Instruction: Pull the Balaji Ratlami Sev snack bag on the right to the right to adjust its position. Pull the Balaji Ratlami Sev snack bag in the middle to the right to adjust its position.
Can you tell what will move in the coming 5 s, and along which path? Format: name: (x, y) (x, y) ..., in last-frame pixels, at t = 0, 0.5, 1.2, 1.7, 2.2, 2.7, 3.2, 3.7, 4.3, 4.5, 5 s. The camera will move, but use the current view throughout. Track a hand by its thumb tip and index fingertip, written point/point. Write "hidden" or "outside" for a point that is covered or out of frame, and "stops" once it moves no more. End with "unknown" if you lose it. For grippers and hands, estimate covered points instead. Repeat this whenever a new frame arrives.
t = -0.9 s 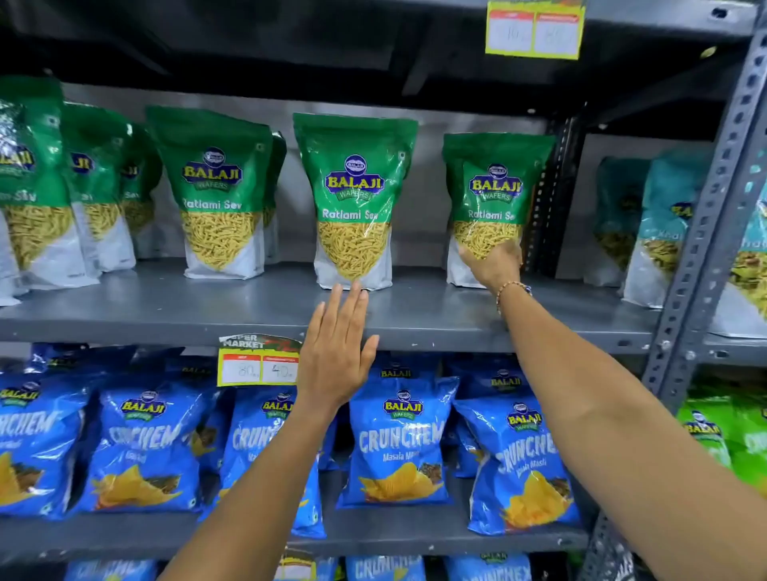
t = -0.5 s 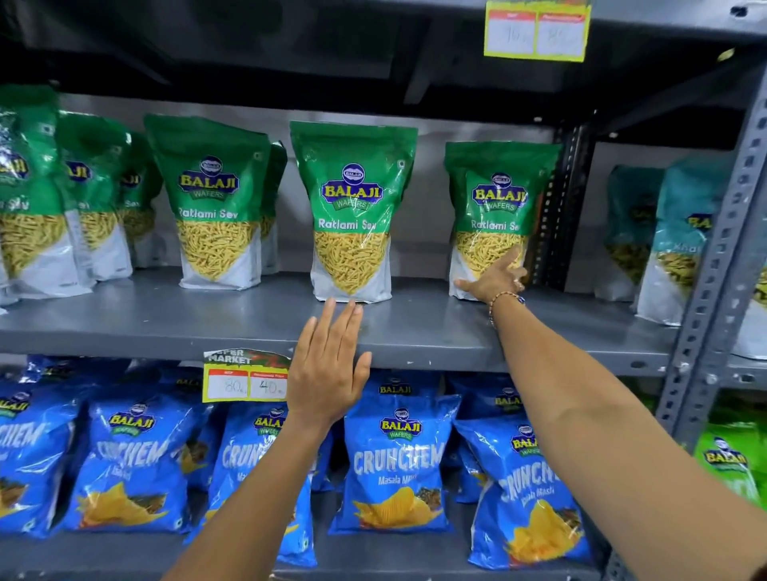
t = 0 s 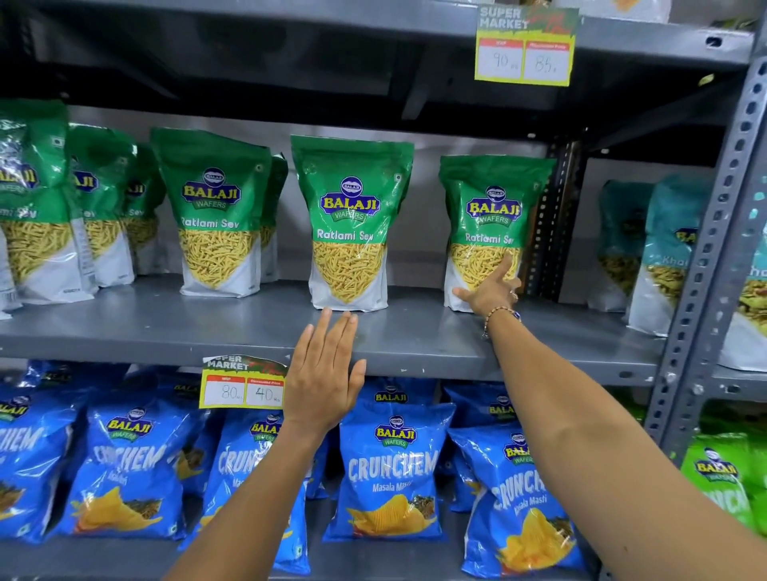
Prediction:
green Balaji Ratlami Sev bag: (490, 232) (495, 234) (506, 233) (516, 233) (520, 234) (530, 239) stops
green Balaji Ratlami Sev bag: (350, 223) (350, 223) (350, 223) (350, 223) (350, 223) (350, 223) (346, 222) (345, 221) (333, 221) stops
left hand: (357, 349)/(346, 312) (359, 351)/(346, 314) (359, 355)/(347, 316) (360, 355)/(346, 317) (360, 356)/(347, 317) (294, 342)/(286, 300) (173, 341)/(170, 312) stops
right hand: (456, 293)/(507, 256) (460, 299)/(515, 259) (465, 309)/(530, 266) (471, 315)/(541, 266) (475, 321)/(547, 268) (411, 290)/(426, 266) (331, 272)/(373, 261) (312, 284)/(377, 248) (292, 296)/(367, 254) (288, 300)/(364, 254) (281, 304)/(362, 256)

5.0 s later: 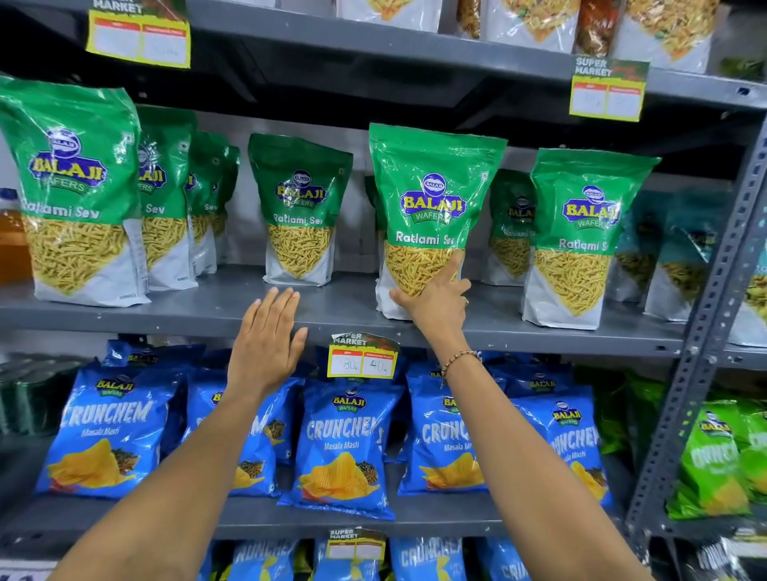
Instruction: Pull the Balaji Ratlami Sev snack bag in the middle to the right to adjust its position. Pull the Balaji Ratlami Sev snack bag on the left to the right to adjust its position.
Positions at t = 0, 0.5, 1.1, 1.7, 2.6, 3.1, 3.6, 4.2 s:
left hand: (303, 323)/(290, 300) (272, 320)/(256, 299) (176, 309)/(174, 289) (174, 311)/(171, 282) (172, 311)/(172, 285) (173, 312)/(173, 287) stops
right hand: (394, 291)/(460, 252) (391, 284)/(469, 255) (284, 257)/(309, 245) (266, 258)/(323, 232) (260, 268)/(311, 232) (253, 277)/(309, 233) (238, 284)/(299, 238) (220, 286)/(297, 243)

